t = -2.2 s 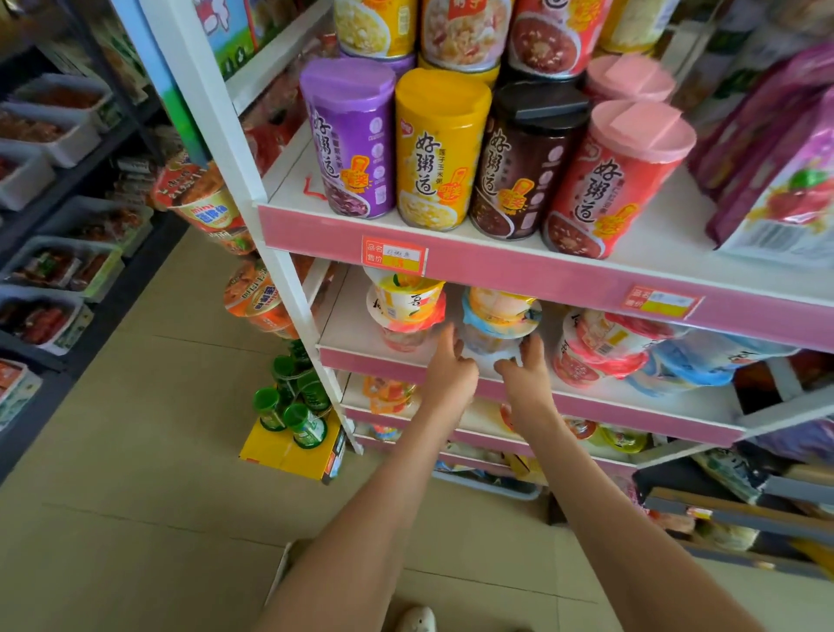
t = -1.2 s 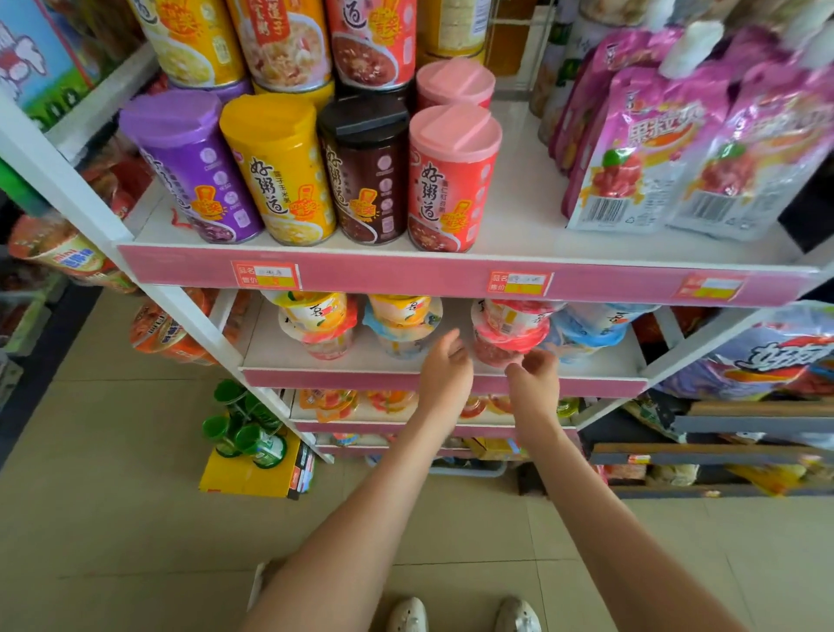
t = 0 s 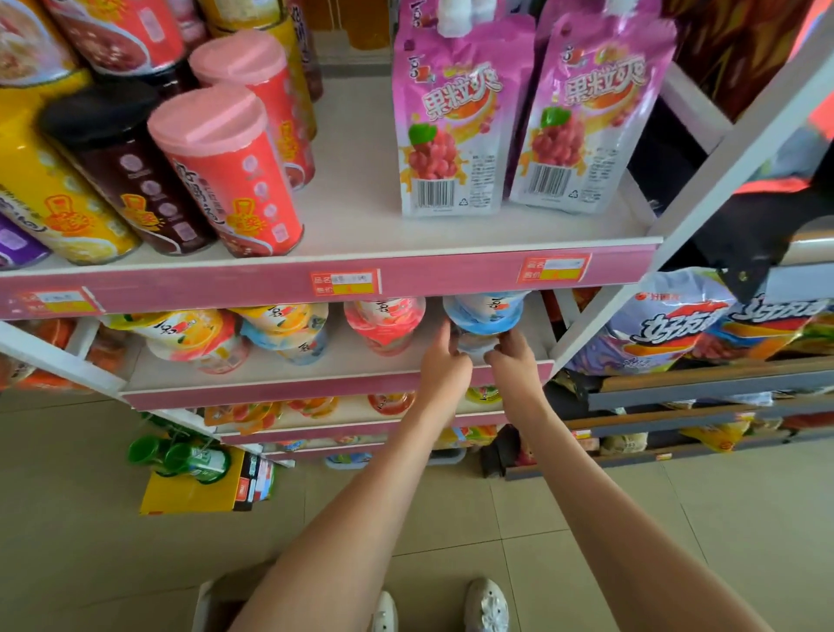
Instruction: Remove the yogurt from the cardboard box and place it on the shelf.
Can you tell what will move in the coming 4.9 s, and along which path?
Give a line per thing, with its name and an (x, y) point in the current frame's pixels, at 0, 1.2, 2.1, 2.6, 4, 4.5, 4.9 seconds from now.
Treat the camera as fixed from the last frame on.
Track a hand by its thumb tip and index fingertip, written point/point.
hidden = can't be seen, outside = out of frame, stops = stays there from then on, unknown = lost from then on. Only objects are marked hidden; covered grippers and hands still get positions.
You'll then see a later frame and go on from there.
stacked blue yogurt cups: (482, 319) (481, 291) stops
stack of two orange jelly cups: (314, 407) (314, 407) (314, 407) (314, 407) (314, 407) (314, 407) (317, 390)
left hand: (465, 355)/(460, 310) (441, 437)/(442, 399) (427, 403)/(442, 380) (405, 406)/(395, 379) (406, 403)/(398, 386) (335, 433)/(318, 422) (319, 406)/(299, 388)
right hand: (488, 365)/(488, 321) (484, 439)/(500, 412) (469, 388)/(475, 368) (468, 400)/(483, 372) (433, 395)/(430, 378) (359, 431)/(354, 414) (319, 408)/(337, 376)

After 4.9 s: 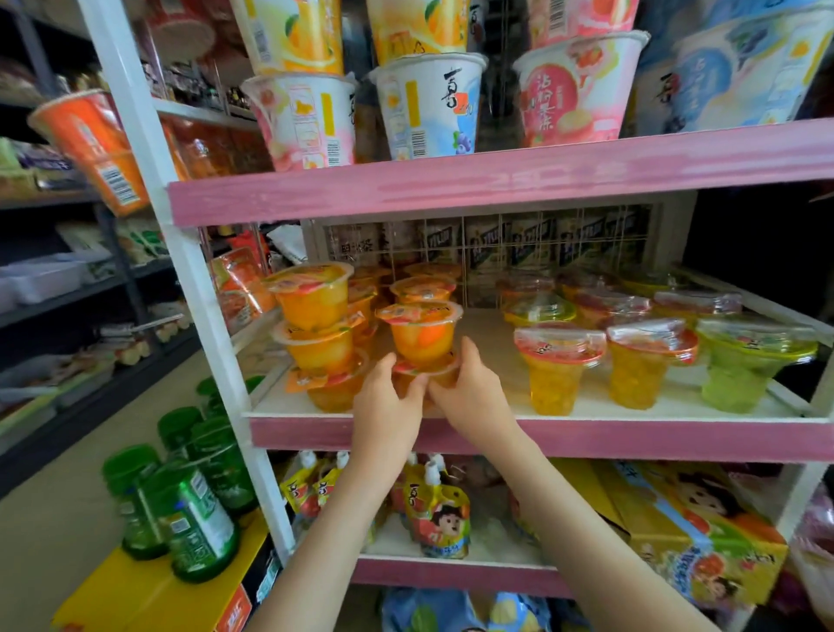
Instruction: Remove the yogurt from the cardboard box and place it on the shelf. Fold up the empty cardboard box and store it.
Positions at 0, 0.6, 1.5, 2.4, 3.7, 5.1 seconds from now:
stack of three orange jelly cups: (321, 336) (321, 336) (322, 335) (342, 377) hidden hidden
left hand: (422, 370)/(394, 348) (318, 384)/(285, 362) (324, 405)/(290, 370) outside unknown
right hand: (423, 374)/(454, 335) (379, 406)/(393, 368) (332, 412)/(343, 360) outside outside outside

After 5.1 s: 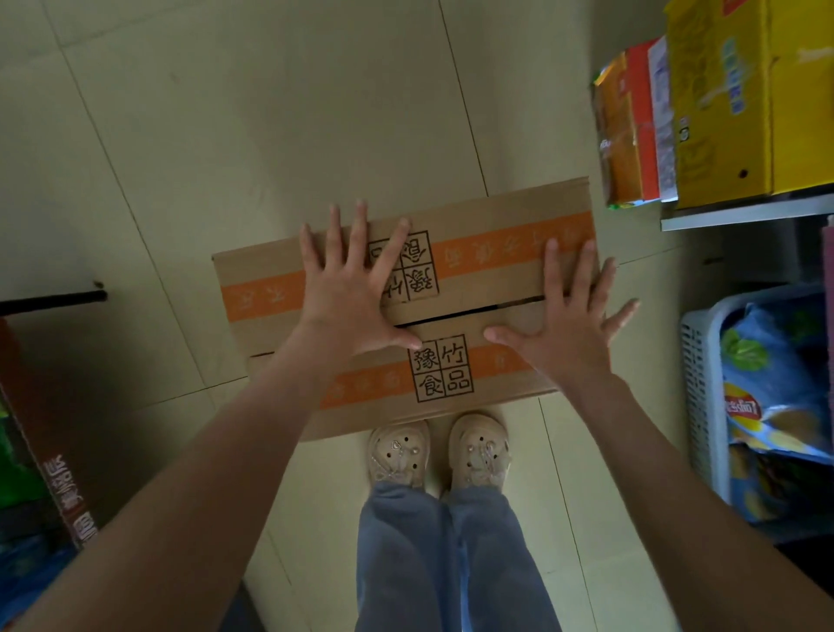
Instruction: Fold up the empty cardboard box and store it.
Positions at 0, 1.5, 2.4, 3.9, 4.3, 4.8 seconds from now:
cardboard box with orange stripes: (417, 313) (324, 24) hidden hidden hidden hidden

